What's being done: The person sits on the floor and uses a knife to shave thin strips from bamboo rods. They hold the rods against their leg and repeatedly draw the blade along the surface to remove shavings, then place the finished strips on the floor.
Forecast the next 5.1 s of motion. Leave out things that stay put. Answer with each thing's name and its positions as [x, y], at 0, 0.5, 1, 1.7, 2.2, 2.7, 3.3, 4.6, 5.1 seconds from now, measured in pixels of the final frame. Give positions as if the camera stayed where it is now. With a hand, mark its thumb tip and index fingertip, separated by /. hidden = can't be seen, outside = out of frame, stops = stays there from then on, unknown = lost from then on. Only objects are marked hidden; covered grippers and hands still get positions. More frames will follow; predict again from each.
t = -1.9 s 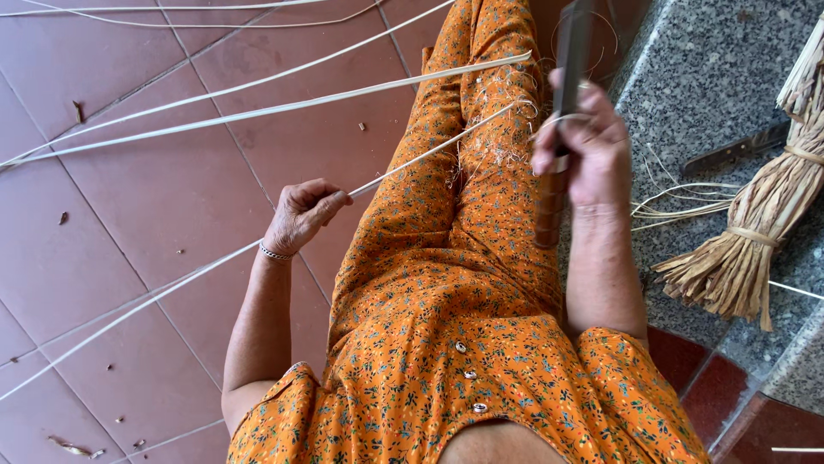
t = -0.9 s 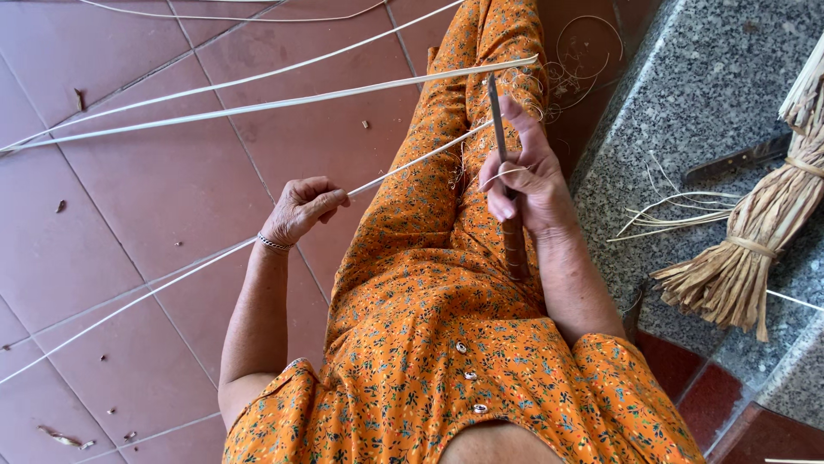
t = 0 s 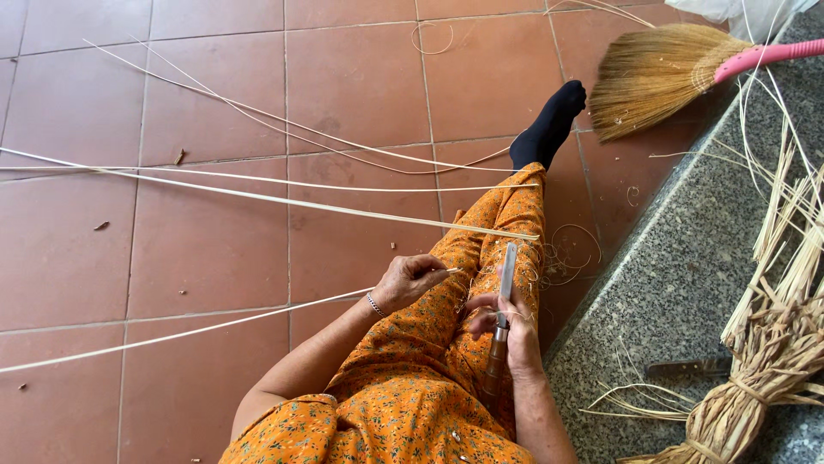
cleaver knife with wooden handle: [502, 316] [498, 312] [494, 311] [530, 316] [492, 326] [492, 329] [492, 332] [499, 338] [488, 338]
long thin bamboo strip: [219, 326] [228, 313] [234, 312] [281, 296] [297, 290] [305, 287] [308, 283] [312, 291] [320, 302]
left hand: [446, 274]/[445, 271] [458, 300]/[460, 293] [461, 299]/[463, 289] [453, 285]/[452, 283] [460, 305]/[461, 307] [462, 310]/[460, 310] [464, 312]/[462, 312] [457, 321]/[445, 321] [471, 327]/[460, 327]
right hand: [505, 297]/[498, 269] [480, 302]/[474, 283] [474, 299]/[472, 303] [519, 304]/[518, 288] [508, 310]/[474, 296] [509, 317]/[472, 303] [510, 323]/[473, 307] [516, 324]/[469, 313] [506, 325]/[467, 321]

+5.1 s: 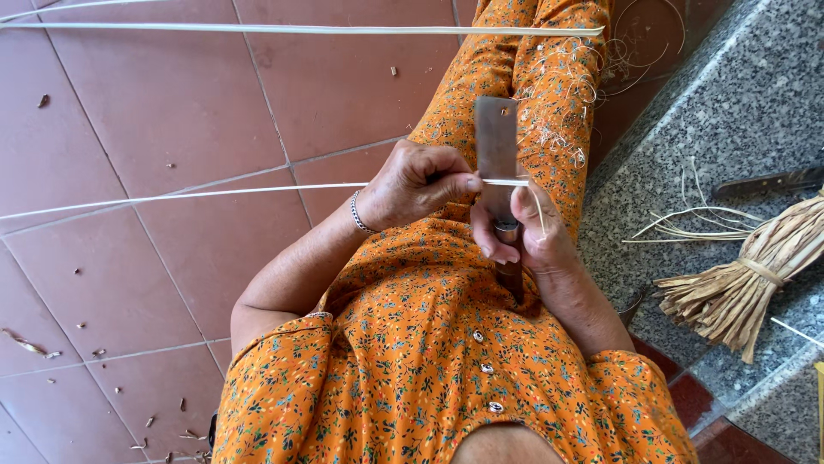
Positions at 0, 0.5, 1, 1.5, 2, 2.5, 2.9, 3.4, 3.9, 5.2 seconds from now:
cleaver knife with wooden handle: [501, 202] [528, 195] [537, 200] [544, 195] [533, 206] [558, 184] [598, 172] [524, 186] [554, 167] [533, 177]
long thin bamboo strip: [257, 189] [286, 185] [302, 193] [309, 198] [324, 194] [320, 205] [331, 186] [283, 199] [267, 210] [596, 118]
left hand: [478, 185]/[464, 184] [457, 175]/[445, 177] [476, 182]/[466, 184] [488, 177]/[482, 166] [562, 195]/[585, 166] [543, 168]/[544, 159] [498, 126]/[499, 122] [651, 146]/[663, 120] [578, 132]/[561, 117] [576, 148]/[573, 118]
right hand: [528, 186]/[472, 177] [561, 177]/[488, 164] [571, 178]/[492, 166] [575, 173]/[506, 163] [552, 176]/[521, 176] [587, 154]/[535, 157] [637, 144]/[580, 136] [535, 154]/[505, 182] [576, 135]/[539, 153] [546, 138]/[515, 165]

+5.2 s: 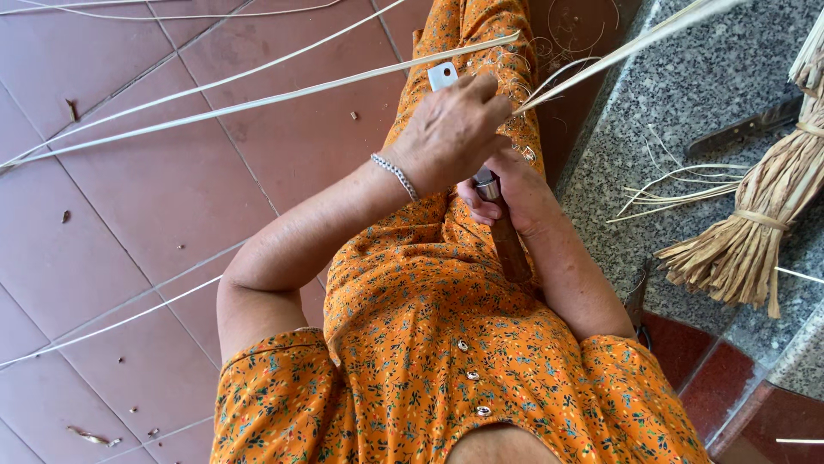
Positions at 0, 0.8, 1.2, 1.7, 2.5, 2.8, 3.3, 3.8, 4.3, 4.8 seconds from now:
cleaver knife with wooden handle: [484, 178] [557, 128] [506, 148] [609, 125] [504, 158] [489, 164] [514, 155] [497, 174] [484, 182] [481, 177]
long thin bamboo strip: [521, 110] [405, 164] [457, 148] [418, 111] [457, 142] [467, 145] [442, 162] [450, 173] [455, 173] [456, 167]
left hand: [512, 141]/[497, 116] [403, 70]/[402, 74] [473, 119]/[457, 54] [409, 119]/[403, 117] [448, 147]/[445, 150] [458, 148]/[456, 154] [432, 171]/[431, 178] [442, 181]/[440, 186] [448, 180]/[447, 189] [444, 163]/[433, 142]
right hand: [484, 139]/[466, 170] [589, 91]/[526, 104] [524, 114]/[473, 127] [652, 106]/[598, 66] [523, 121]/[461, 143] [507, 133]/[462, 153] [530, 120]/[463, 141] [515, 141]/[460, 161] [499, 153]/[448, 174] [490, 146]/[461, 173]

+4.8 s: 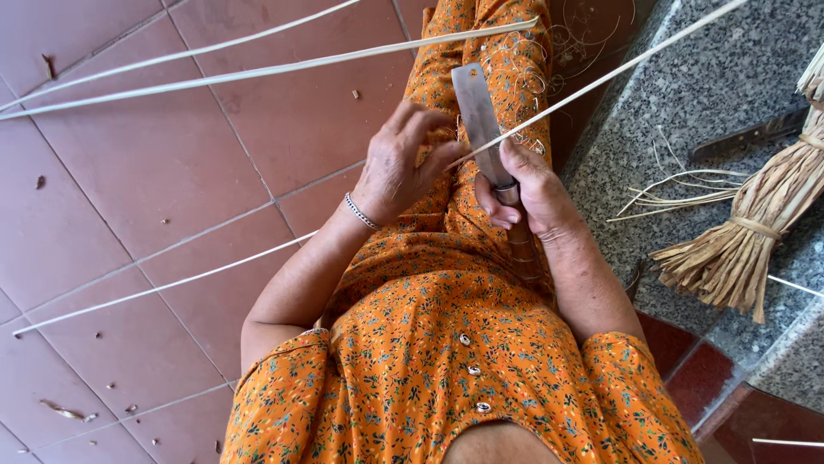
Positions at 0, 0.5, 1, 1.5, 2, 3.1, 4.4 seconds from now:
cleaver knife with wooden handle: [496, 168] [487, 174] [508, 135] [531, 106] [462, 167] [479, 174] [478, 184]
long thin bamboo strip: [470, 155] [519, 109] [454, 134] [403, 139] [469, 111] [447, 164] [458, 171]
left hand: [460, 150]/[449, 126] [527, 117]/[499, 114] [464, 96]/[445, 98] [237, 52]/[269, 70] [493, 24]/outside [422, 180]/[416, 178] [433, 187]/[427, 186]
right hand: [509, 136]/[474, 162] [493, 137]/[478, 183] [518, 95]/[484, 126] [552, 64]/[497, 90] [471, 122]/[441, 153] [504, 154]/[445, 159] [504, 165]/[446, 173]

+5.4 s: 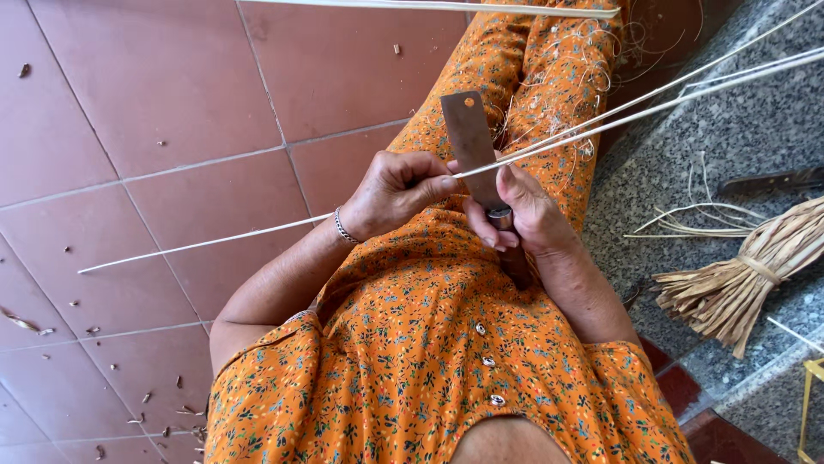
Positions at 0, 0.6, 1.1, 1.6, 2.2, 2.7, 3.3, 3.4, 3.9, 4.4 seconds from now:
cleaver knife with wooden handle: [487, 189] [501, 187] [489, 187] [512, 181] [490, 188] [619, 164] [579, 171] [579, 169] [580, 166] [599, 160]
long thin bamboo strip: [476, 170] [479, 170] [489, 163] [506, 157] [502, 149] [453, 127] [429, 118] [424, 122] [419, 131] [417, 129]
left hand: [452, 184]/[449, 187] [434, 192]/[434, 195] [450, 180]/[450, 184] [431, 195]/[432, 196] [451, 178]/[450, 184] [418, 153]/[420, 151] [414, 130]/[407, 131] [416, 131]/[407, 133] [415, 137]/[405, 140] [408, 138]/[400, 139]
right hand: [507, 165]/[454, 168] [528, 160]/[464, 160] [511, 162]/[461, 169] [543, 152]/[475, 158] [508, 160]/[458, 168] [666, 135]/[592, 107] [623, 141]/[558, 121] [625, 141]/[559, 120] [625, 131]/[561, 113] [646, 126]/[585, 102]

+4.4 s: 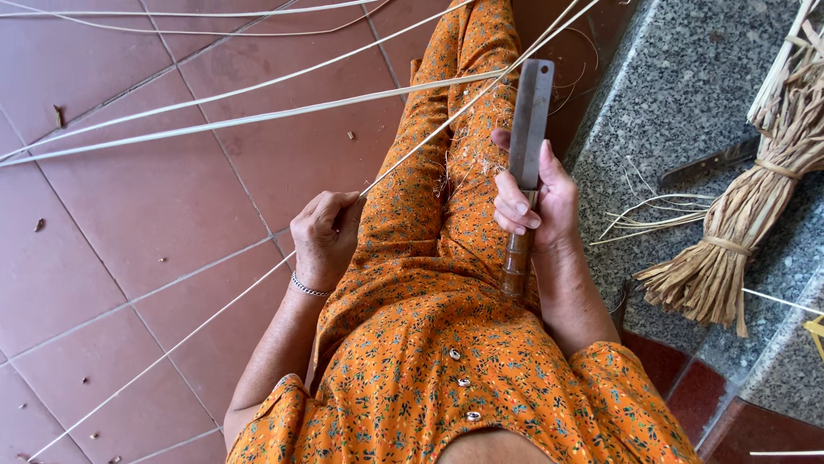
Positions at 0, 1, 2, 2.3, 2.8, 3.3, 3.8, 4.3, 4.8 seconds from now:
cleaver knife with wooden handle: [524, 178] [492, 175] [445, 206] [446, 211] [438, 214] [461, 198] [449, 212] [441, 222] [465, 207]
long thin bamboo strip: [367, 189] [364, 192] [424, 184] [426, 190] [433, 188] [436, 188] [443, 194] [447, 198] [425, 211]
left hand: [361, 198]/[355, 201] [359, 198]/[352, 201] [399, 204]/[401, 201] [405, 211]/[401, 218] [409, 206]/[409, 213] [396, 223]/[397, 226] [403, 227]/[402, 231] [413, 227]/[413, 231] [400, 230]/[400, 233]
right hand: [551, 142]/[496, 136] [513, 132]/[457, 133] [446, 175]/[408, 186] [450, 180]/[404, 200] [446, 185]/[411, 198] [473, 168]/[417, 189] [462, 185]/[412, 201] [452, 198]/[413, 215] [486, 176]/[427, 186]

